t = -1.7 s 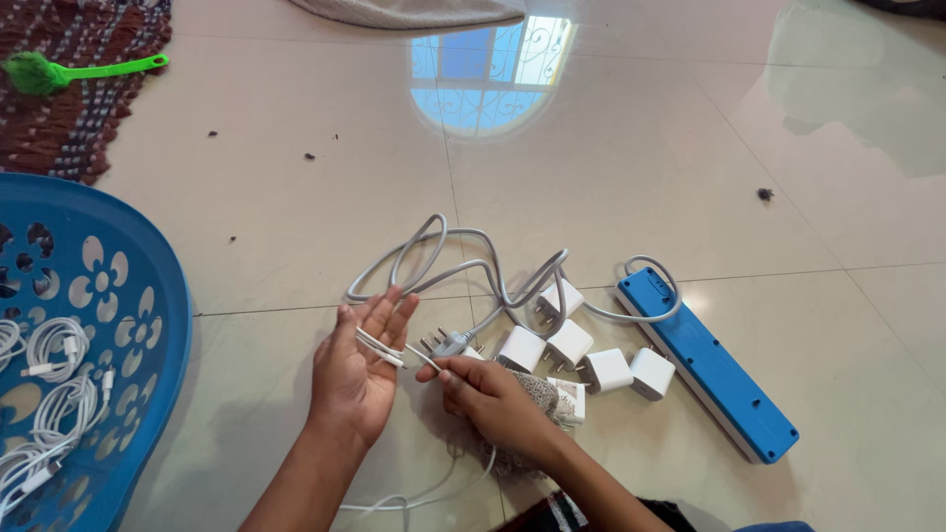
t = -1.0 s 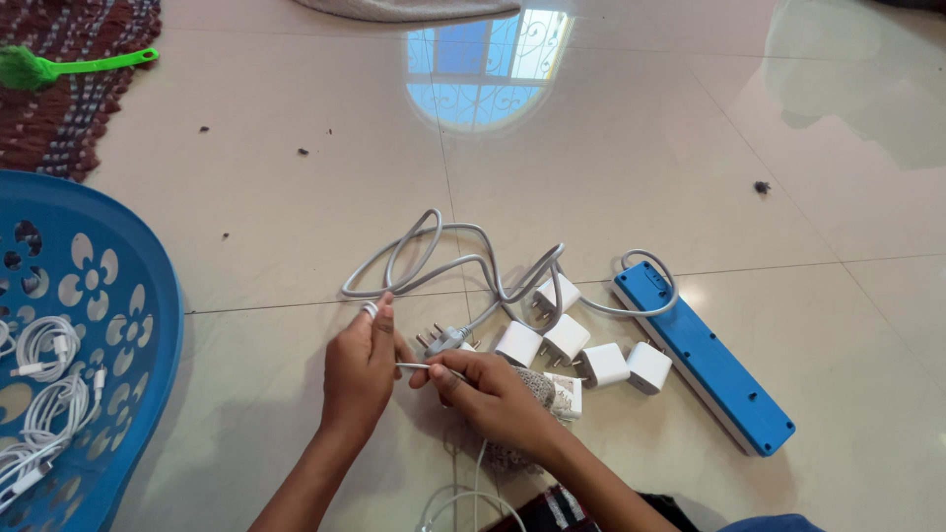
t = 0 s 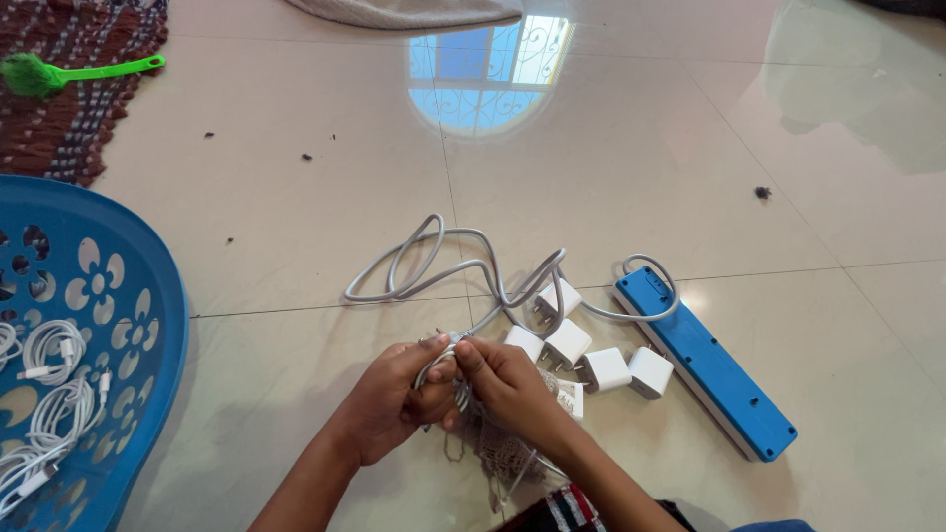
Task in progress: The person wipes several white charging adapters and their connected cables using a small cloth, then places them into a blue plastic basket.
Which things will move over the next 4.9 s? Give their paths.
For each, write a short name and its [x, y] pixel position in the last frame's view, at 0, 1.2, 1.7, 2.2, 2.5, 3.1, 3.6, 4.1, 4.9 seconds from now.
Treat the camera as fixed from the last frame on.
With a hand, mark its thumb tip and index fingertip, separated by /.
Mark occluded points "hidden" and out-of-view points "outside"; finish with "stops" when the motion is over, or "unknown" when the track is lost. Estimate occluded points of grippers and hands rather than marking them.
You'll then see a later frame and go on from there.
white charging cable: [448, 372] [453, 386] [437, 374] [443, 385] [467, 369] [412, 346] [356, 338] [341, 311] [447, 368]
left hand: [439, 332]/[429, 374] [443, 325]/[446, 374] [434, 327]/[442, 368] [442, 350]/[451, 384] [453, 329]/[454, 369] [377, 299]/[396, 326] [314, 303]/[339, 306] [309, 300]/[319, 312] [446, 345]/[442, 376]
right hand: [459, 346]/[436, 374] [460, 342]/[463, 370] [461, 344]/[468, 354] [474, 365]/[465, 360] [467, 345]/[456, 361] [447, 387]/[450, 369] [460, 393]/[449, 370] [552, 323]/[584, 297] [469, 361]/[463, 355]

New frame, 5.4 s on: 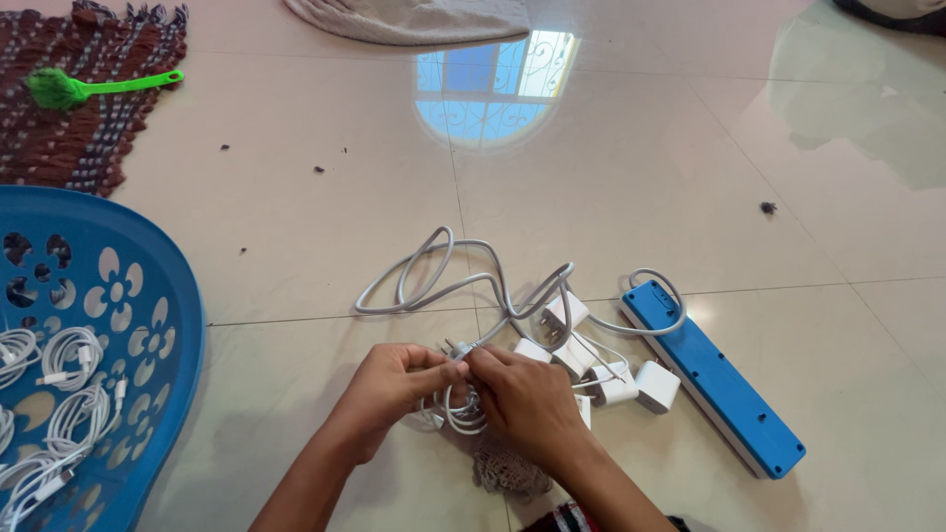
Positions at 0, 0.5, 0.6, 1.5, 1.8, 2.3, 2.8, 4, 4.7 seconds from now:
white charging cable: [458, 402] [457, 392] [458, 389] [429, 372] [404, 358] [404, 342] [472, 380] [422, 338] [455, 378]
left hand: [460, 366]/[460, 381] [466, 353]/[477, 387] [463, 346]/[479, 373] [398, 329]/[416, 341] [374, 320]/[398, 322] [401, 319]/[415, 331] [462, 358]/[467, 387] [392, 299]/[390, 337] [441, 336]/[457, 364]
right hand: [475, 380]/[476, 375] [480, 373]/[482, 361] [489, 368]/[482, 354] [470, 382]/[475, 375] [452, 389]/[467, 387] [449, 400]/[465, 398] [470, 384]/[472, 342] [529, 336]/[521, 324] [478, 357]/[481, 364]

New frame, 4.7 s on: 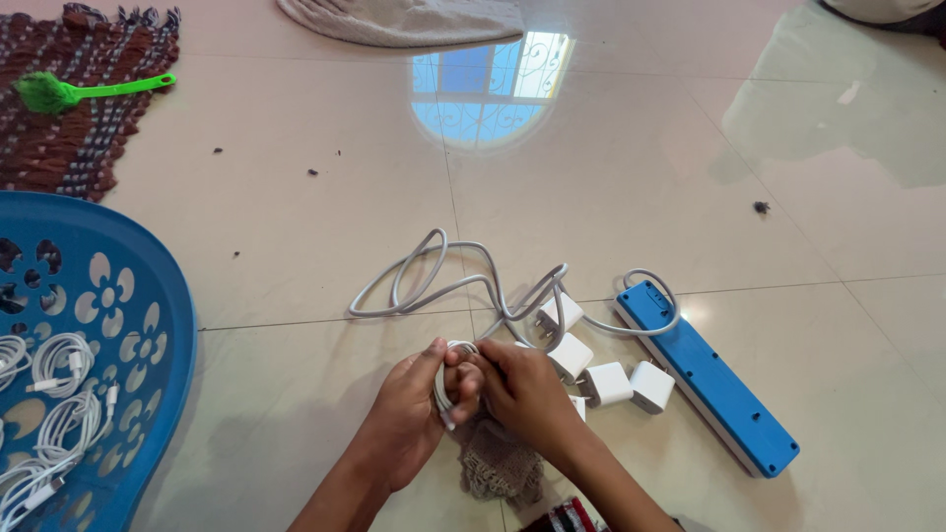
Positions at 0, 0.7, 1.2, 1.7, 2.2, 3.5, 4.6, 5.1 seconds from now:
white charging cable: [449, 378] [405, 340] [467, 393] [468, 397] [455, 373] [447, 340] [435, 337] [445, 323]
left hand: [435, 337]/[452, 364] [405, 329]/[416, 326] [464, 354]/[468, 400] [457, 343]/[481, 374] [435, 329]/[436, 362] [410, 327]/[427, 348] [399, 329]/[419, 336] [435, 337]/[437, 353]
right hand: [472, 357]/[476, 364] [458, 400]/[447, 384] [473, 371]/[480, 360] [477, 347]/[481, 368] [520, 329]/[529, 320] [433, 391]/[445, 356] [417, 427]/[409, 409] [455, 384]/[496, 339]

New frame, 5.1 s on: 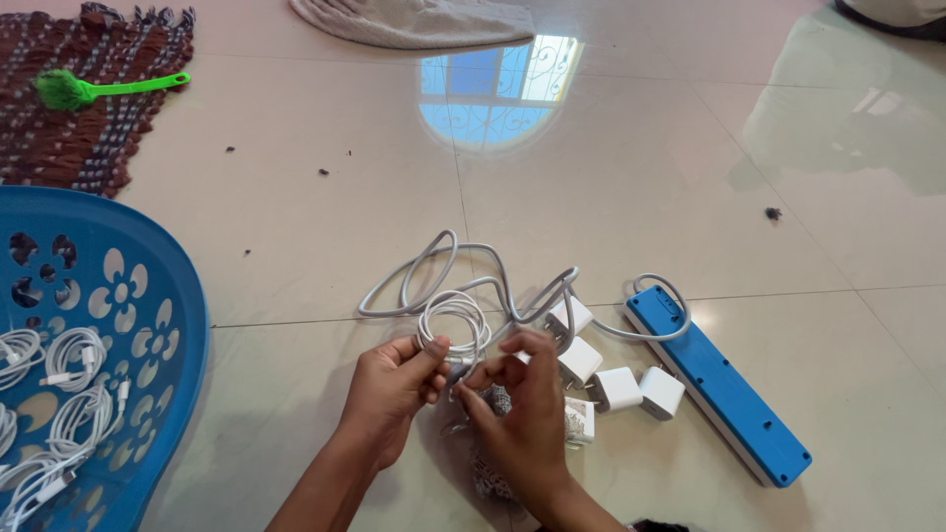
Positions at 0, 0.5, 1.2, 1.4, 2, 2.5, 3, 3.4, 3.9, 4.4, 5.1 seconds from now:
white charging cable: [452, 327] [436, 323] [479, 350] [474, 347] [470, 345] [462, 346] [467, 365] [454, 369] [449, 360] [456, 364] [451, 369]
left hand: [442, 341]/[444, 357] [431, 340]/[437, 352] [466, 361]/[468, 377] [463, 360]/[468, 375] [460, 352]/[472, 363] [446, 350]/[441, 360] [458, 354]/[467, 368] [444, 349]/[444, 349] [439, 344]/[446, 357] [442, 347]/[452, 366] [417, 347]/[448, 356]
right hand: [461, 388]/[502, 344] [448, 412]/[473, 355] [486, 390]/[485, 345] [480, 377]/[486, 337] [479, 365]/[479, 354] [475, 372]/[473, 356] [453, 404]/[463, 389] [471, 384]/[467, 380] [473, 376]/[474, 373] [485, 355]/[470, 359] [486, 358]/[468, 364]

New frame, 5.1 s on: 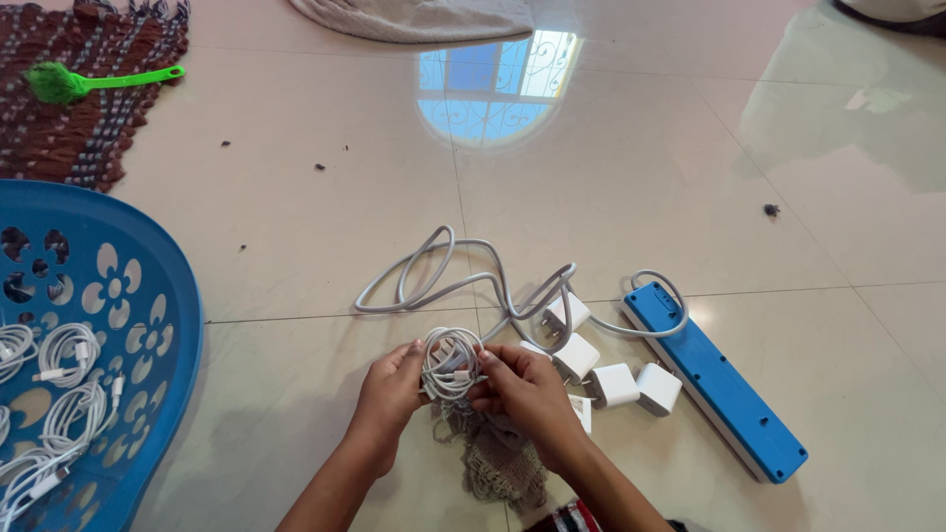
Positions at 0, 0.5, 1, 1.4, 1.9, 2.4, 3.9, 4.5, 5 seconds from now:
white charging cable: [451, 364] [451, 364] [446, 356] [361, 334] [58, 365] outside hidden hidden hidden
left hand: [417, 342]/[448, 351] [417, 342]/[448, 353] [416, 341]/[440, 347] [323, 325]/[350, 326] outside/[37, 365] outside [334, 343]/[354, 356] [409, 361]/[428, 366] [432, 363]/[443, 370]
right hand: [486, 353]/[468, 359] [485, 353]/[468, 360] [475, 354]/[460, 355] [392, 332]/[374, 337] [90, 338]/[91, 353] outside [385, 363]/[363, 348] [452, 365]/[429, 351] [475, 352]/[463, 340]

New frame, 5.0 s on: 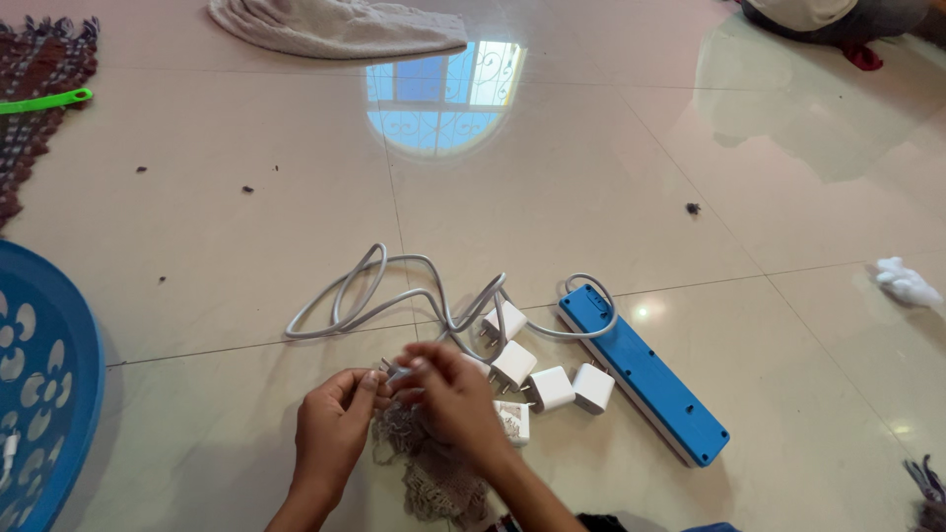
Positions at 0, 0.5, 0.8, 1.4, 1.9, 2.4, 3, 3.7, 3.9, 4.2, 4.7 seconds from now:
small grey frayed cloth: [429, 461] [438, 450] [435, 445] [405, 446] [429, 432] [430, 378] [361, 412] [426, 396] [388, 387] [380, 385] [364, 406]
white charging adapter: hidden hidden hidden [379, 400] [361, 411] [360, 399] [354, 399] [376, 404] [362, 412] [370, 422] hidden
left hand: [372, 376]/[385, 381] [371, 389]/[369, 378] [379, 396]/[379, 392] [377, 394]/[385, 407] [349, 382]/[352, 391] [325, 369]/[353, 360] [332, 370]/[375, 374] [329, 359]/[375, 366] [326, 358]/[365, 369] [342, 354]/[382, 361] [325, 358]/[372, 365]
right hand: [415, 361]/[404, 349] [401, 428]/[436, 357] [409, 447]/[425, 382] [388, 448]/[394, 385] [437, 487]/[391, 413] [433, 376]/[456, 337] [364, 422]/[365, 397] [441, 347]/[434, 346] [378, 422]/[417, 337] [380, 406]/[380, 360] [382, 424]/[376, 378]

